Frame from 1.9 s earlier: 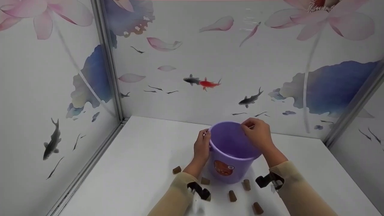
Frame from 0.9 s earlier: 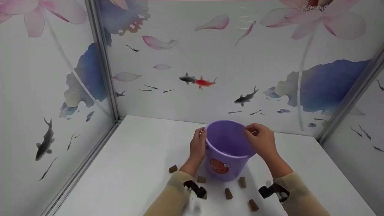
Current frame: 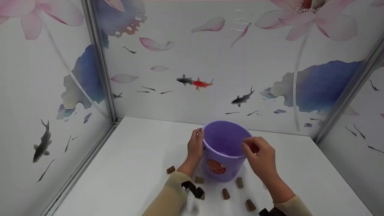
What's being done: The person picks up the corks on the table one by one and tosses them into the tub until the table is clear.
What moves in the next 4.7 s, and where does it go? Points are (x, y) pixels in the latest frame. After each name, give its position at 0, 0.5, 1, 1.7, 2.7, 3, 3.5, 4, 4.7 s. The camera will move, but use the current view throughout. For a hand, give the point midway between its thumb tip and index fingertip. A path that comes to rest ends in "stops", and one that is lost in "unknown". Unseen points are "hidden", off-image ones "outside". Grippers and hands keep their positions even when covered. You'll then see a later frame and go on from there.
right hand: (245, 144) (245, 156) (243, 168) (248, 181) (251, 196) (250, 198) (248, 202) (248, 205) (248, 205)

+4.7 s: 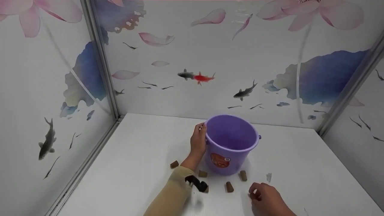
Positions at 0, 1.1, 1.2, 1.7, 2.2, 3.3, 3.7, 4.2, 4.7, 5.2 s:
brown cork: (253, 196) (251, 197) (251, 197) (255, 193) (261, 187) (260, 168) (260, 164) (255, 158) (249, 151) (246, 141)
right hand: (252, 198) (252, 199) (253, 198) (254, 194) (262, 189) (261, 169) (261, 165) (256, 159) (249, 152) (246, 143)

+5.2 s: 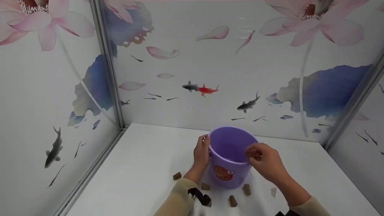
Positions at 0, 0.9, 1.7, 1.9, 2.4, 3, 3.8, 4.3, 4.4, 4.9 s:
brown cork: (250, 154) (251, 142) (249, 138) (247, 137) (246, 135) (242, 135) hidden hidden hidden hidden
right hand: (250, 156) (251, 144) (248, 138) (247, 138) (245, 134) (241, 135) (242, 138) (244, 144) (244, 145) (240, 159)

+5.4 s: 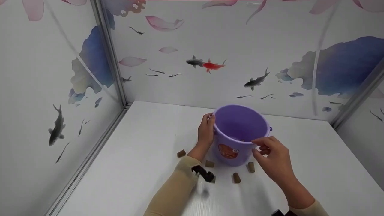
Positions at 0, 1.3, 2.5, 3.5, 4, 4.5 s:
right hand: (255, 147) (258, 158) (253, 162) (252, 166) stops

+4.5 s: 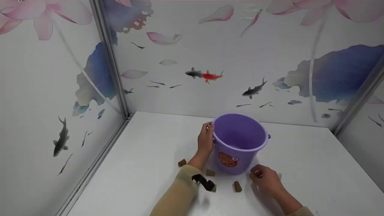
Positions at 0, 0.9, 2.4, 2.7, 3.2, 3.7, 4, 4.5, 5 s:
brown cork: (253, 176) (254, 176) (280, 164) (284, 159) (286, 152) (283, 146) (282, 141) (283, 131) (280, 122)
right hand: (253, 174) (254, 174) (280, 163) (284, 158) (285, 150) (283, 144) (282, 139) (282, 129) (279, 120)

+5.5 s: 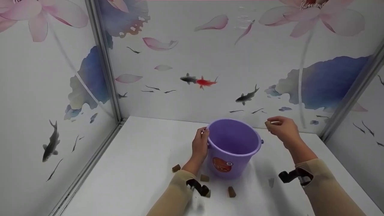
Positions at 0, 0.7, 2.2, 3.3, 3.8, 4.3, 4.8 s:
brown cork: (268, 124) (258, 121) (238, 125) hidden hidden hidden hidden
right hand: (268, 122) (257, 120) (237, 124) (243, 129) (246, 132) (243, 146) (238, 159)

